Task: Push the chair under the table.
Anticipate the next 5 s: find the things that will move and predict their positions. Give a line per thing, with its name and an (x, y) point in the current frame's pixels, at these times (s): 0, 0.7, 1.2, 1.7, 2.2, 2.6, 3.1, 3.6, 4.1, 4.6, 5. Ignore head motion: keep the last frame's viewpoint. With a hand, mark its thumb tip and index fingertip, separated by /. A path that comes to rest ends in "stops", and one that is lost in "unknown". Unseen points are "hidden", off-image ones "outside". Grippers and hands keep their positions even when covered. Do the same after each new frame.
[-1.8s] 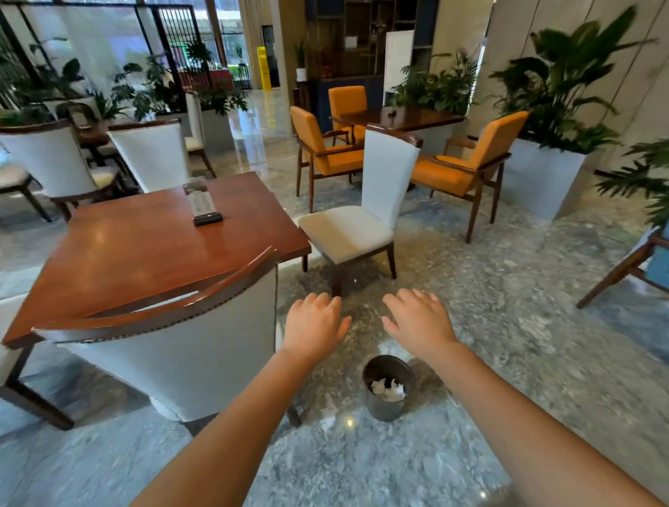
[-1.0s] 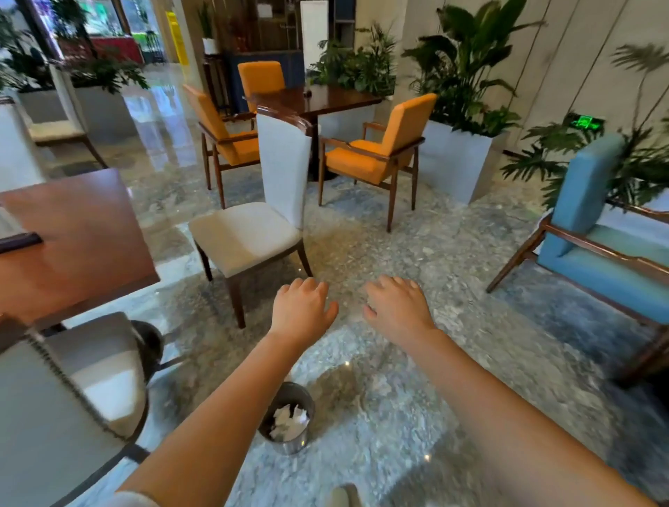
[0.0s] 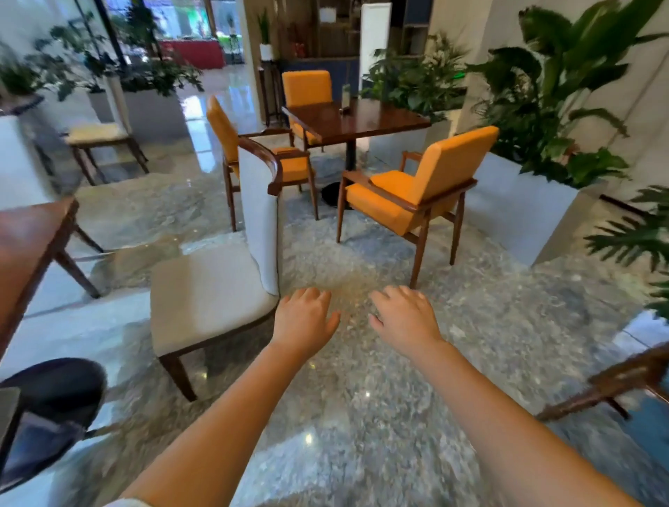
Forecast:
white upholstered chair with wooden trim: (232, 267) (232, 267) (232, 267) (232, 267) (236, 261) (236, 268) (223, 274) (189, 285) (157, 292) (144, 293) (144, 293)
left hand: (336, 306)/(324, 298) (363, 184)/(353, 184) (339, 157)/(329, 159) (289, 147)/(280, 150) (282, 160)/(274, 164) (282, 168)/(273, 166) (264, 174)/(254, 173) (221, 185)/(209, 184) (182, 192)/(169, 189) (165, 192)/(151, 191) (165, 191)/(151, 190)
right hand: (368, 307)/(370, 291) (379, 185)/(377, 179) (350, 154)/(343, 150) (294, 148)/(284, 144) (279, 156)/(266, 155) (273, 158)/(264, 156) (258, 162)/(252, 160) (222, 172)/(213, 168) (185, 176)/(175, 172) (164, 174)/(152, 173) (164, 175)/(152, 174)

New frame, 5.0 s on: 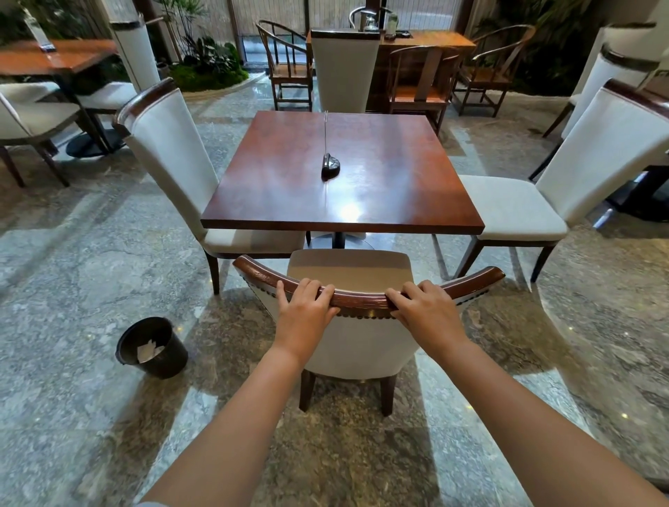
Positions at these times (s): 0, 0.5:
left hand: (332, 311)/(327, 290) (350, 309)/(341, 288)
right hand: (394, 308)/(390, 288) (406, 319)/(401, 296)

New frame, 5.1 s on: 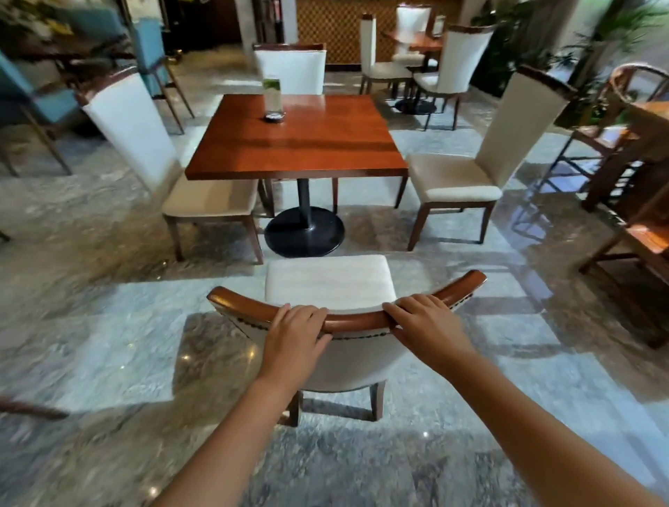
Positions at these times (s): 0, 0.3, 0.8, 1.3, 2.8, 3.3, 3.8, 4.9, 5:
white upholstered chair with wooden trim: (340, 329) (340, 328) (333, 304) (318, 276) (298, 226) (300, 225) (285, 214) (502, 104) (502, 104)
left hand: (329, 338)/(326, 315) (325, 333)/(323, 306) (313, 285)/(309, 264) (284, 236)/(282, 219) (264, 168)/(264, 156) (266, 167)/(266, 157) (310, 160)/(308, 159) (533, 151)/(525, 149) (545, 142)/(537, 141)
right hand: (391, 323)/(385, 301) (395, 319)/(384, 298) (376, 279)/(367, 258) (340, 224)/(332, 213) (308, 163)/(303, 153) (305, 162)/(303, 156) (334, 166)/(335, 160) (550, 156)/(555, 155) (563, 144)/(567, 143)

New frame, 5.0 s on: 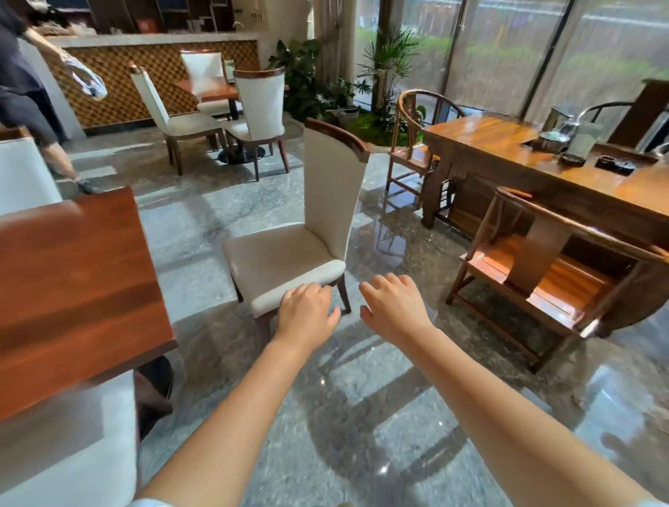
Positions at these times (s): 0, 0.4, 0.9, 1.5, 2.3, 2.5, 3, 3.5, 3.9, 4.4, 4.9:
white upholstered chair with wooden trim: (303, 232) (303, 232) (303, 232) (303, 232) (305, 231) (306, 231) (305, 234) (303, 237) (291, 241) (255, 252) (229, 266)
left hand: (337, 303)/(327, 295) (379, 237)/(371, 235) (408, 182)/(399, 182) (393, 140)/(386, 140) (350, 126)/(343, 129) (338, 125)/(330, 127) (352, 136)/(348, 141) (354, 143)/(348, 143) (341, 143)/(333, 145) (302, 156)/(295, 154) (267, 162)/(258, 163)
right hand: (364, 304)/(370, 296) (407, 238)/(411, 235) (426, 181)/(427, 178) (402, 139)/(400, 135) (351, 127)/(339, 120) (343, 126)/(329, 120) (350, 134)/(337, 135) (342, 133)/(337, 133) (329, 136)/(323, 136) (286, 143)/(281, 144) (254, 153)/(246, 153)

